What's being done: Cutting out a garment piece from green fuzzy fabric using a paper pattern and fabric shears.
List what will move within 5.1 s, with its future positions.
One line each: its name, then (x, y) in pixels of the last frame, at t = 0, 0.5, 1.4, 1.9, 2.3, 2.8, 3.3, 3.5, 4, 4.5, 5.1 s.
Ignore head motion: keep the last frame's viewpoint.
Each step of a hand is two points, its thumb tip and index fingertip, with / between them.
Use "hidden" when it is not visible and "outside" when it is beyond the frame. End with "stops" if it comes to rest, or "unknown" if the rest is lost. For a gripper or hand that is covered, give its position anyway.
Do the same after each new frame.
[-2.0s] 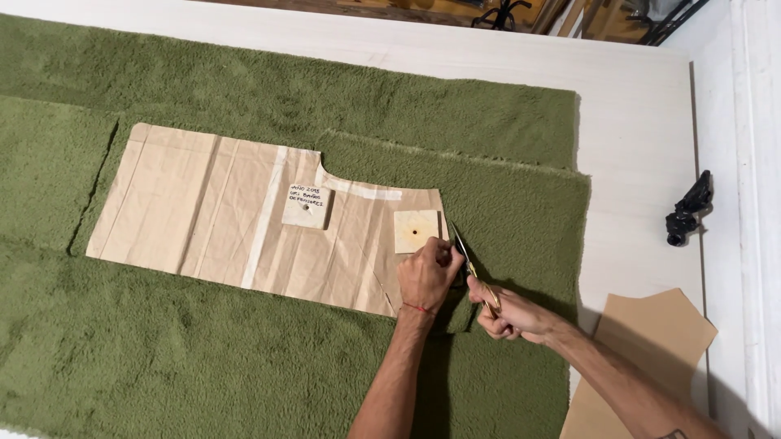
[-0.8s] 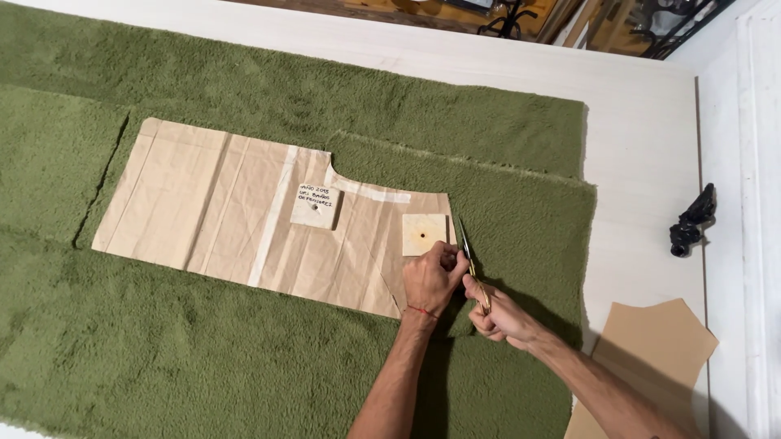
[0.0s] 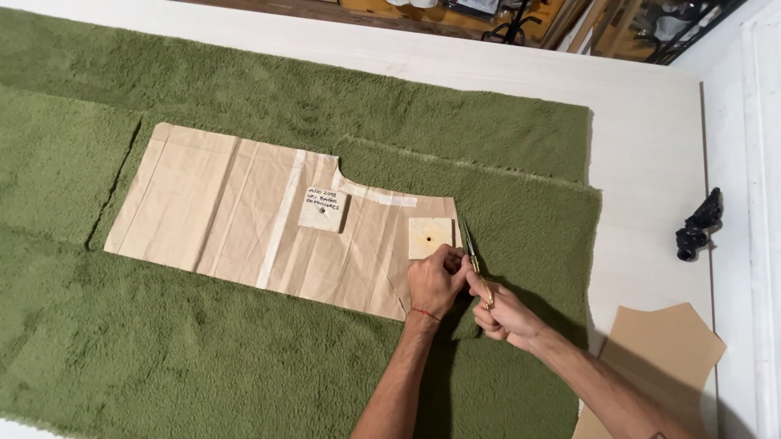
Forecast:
gold-handled fabric shears: (476, 268) (494, 293) hidden hidden hidden (490, 278) (497, 281) (500, 282) (494, 277) (490, 275) (474, 255)
left hand: (468, 259)/(459, 259) (478, 238)/(465, 236) (517, 149)/(526, 137) (522, 147)/(539, 127) (516, 171)/(526, 145) (526, 345)/(513, 305) (472, 267)/(458, 270) (476, 253)/(456, 246) (460, 240)/(448, 242) stops
right hand: (477, 275)/(470, 298) (494, 314)/(483, 329) (501, 396)/(488, 381) unknown

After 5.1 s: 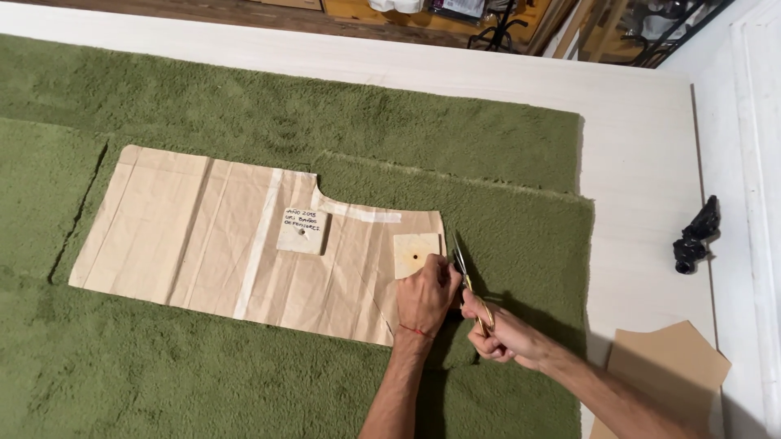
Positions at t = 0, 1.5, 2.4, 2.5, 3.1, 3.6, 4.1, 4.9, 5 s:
gold-handled fabric shears: (467, 282) (460, 264) (459, 263) (461, 263) (462, 261) (460, 259) (461, 257) (472, 281) (468, 273)
right hand: (474, 296)/(463, 324) (459, 275)/(452, 295) (460, 271)/(452, 286) (465, 270)/(463, 296) (468, 262)/(465, 294) (461, 266)/(459, 290) (464, 261)/(461, 287) (480, 281)/(479, 315) (478, 276)/(475, 309)

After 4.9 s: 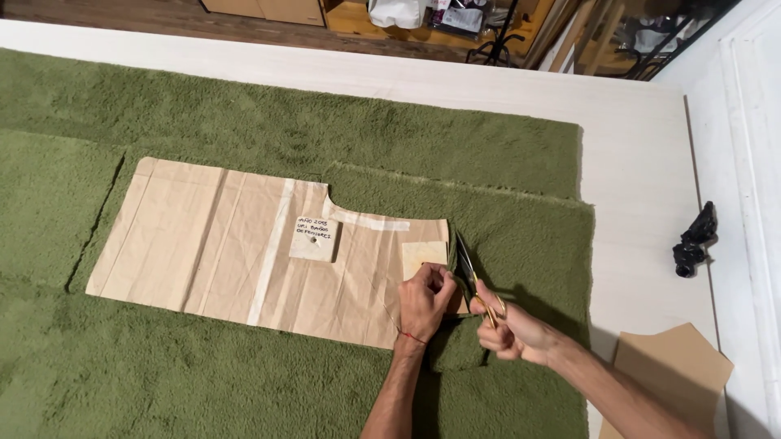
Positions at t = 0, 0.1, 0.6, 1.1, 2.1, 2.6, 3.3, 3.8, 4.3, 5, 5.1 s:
gold-handled fabric shears: (477, 284) (474, 276) (482, 285) (473, 267) (461, 245) (462, 243) (554, 330) (586, 329) (596, 393) outside outside
green fuzzy fabric: (281, 271) (280, 272) (280, 272) (281, 274) (282, 272) (282, 273) (255, 281) stops
left hand: (449, 273)/(444, 275) (449, 274)/(443, 275) (449, 276)/(444, 277) (450, 275)/(444, 277) (454, 277)/(449, 278) (455, 277)/(450, 278) (469, 267)/(459, 244) (503, 311)/(478, 254) (460, 386)/(463, 345) (497, 398)/(491, 338) (495, 399)/(489, 340)
right hand: (485, 284)/(484, 318) (482, 278)/(481, 312) (495, 280)/(490, 314) (487, 265)/(480, 298) (463, 255)/(459, 282) (464, 251)/(470, 276) (539, 342)/(525, 348) (577, 335)/(546, 351) (584, 395)/(560, 407) outside outside

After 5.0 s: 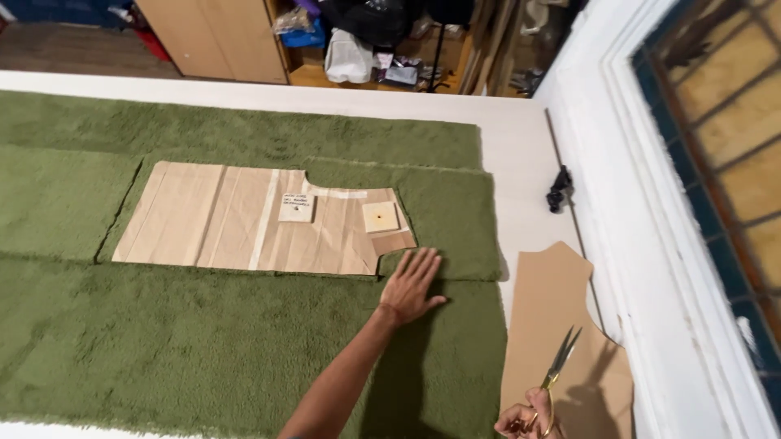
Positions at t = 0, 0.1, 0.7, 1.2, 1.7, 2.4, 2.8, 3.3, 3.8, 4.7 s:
gold-handled fabric shears: (549, 380) (553, 397) outside outside outside outside stops
small rectangular brown paper pattern: hidden hidden outside outside outside outside outside (474, 245) (473, 229) (471, 228)
left hand: (444, 300)/(435, 257) (443, 302)/(434, 260) (376, 437)/(388, 406) outside/(185, 433) outside (341, 400)/(392, 416) outside/(393, 389) (448, 255)/(438, 230) (435, 232)/(424, 199) (467, 285)/(466, 254)
right hand: (543, 391)/(524, 395) (545, 403)/(524, 406) outside/(406, 438) outside outside outside outside/(487, 405) (509, 275)/(506, 263) (504, 252)/(508, 253) (505, 253)/(511, 247)

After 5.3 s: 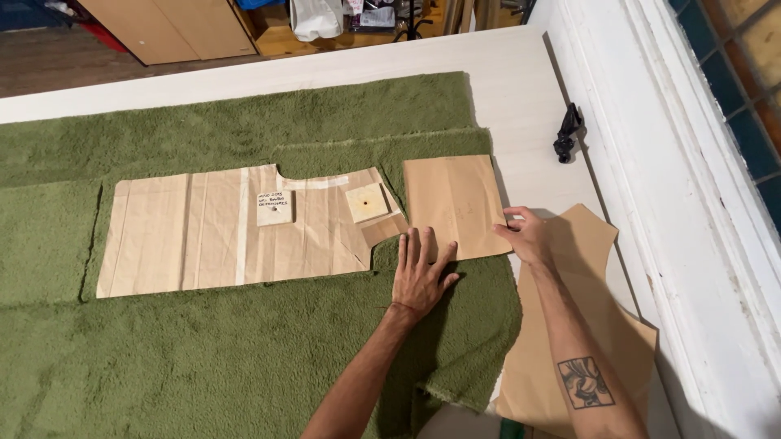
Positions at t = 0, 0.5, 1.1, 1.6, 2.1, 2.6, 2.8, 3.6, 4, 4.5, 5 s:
small rectangular brown paper pattern: (456, 209) (455, 208) (523, 229) (580, 352) (582, 367) stops
green fuzzy fabric: (232, 283) (232, 283) (232, 283) (225, 283) (226, 285) (216, 286) (213, 288) (254, 187) stops
left hand: (458, 275)/(453, 241) (454, 275)/(452, 241) (454, 336)/(446, 303) (445, 399)/(472, 373) (471, 400)/(469, 378) outside/(504, 427) outside/(491, 432) outside outside outside outside
right hand: (492, 228)/(504, 211) (492, 227)/(501, 206) (571, 251)/(574, 241) (636, 386)/(653, 369) (599, 403)/(610, 385) (533, 403)/(539, 376) (519, 407)/(520, 380) outside outside outside outside

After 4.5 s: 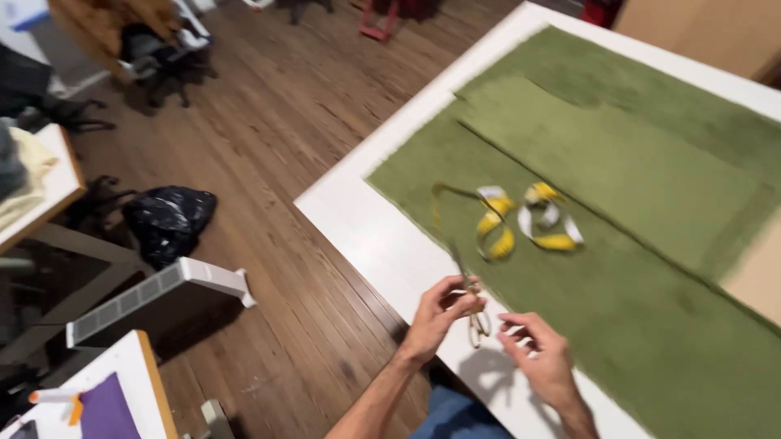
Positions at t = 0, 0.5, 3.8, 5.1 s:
gold-handled fabric shears: (469, 290) (244, 186) outside outside
green fuzzy fabric: (622, 226) (622, 226) (622, 226) outside
left hand: (470, 300)/(476, 285) (263, 215)/(267, 206) outside outside
right hand: (502, 338)/(503, 319) (273, 214)/(275, 193) outside outside

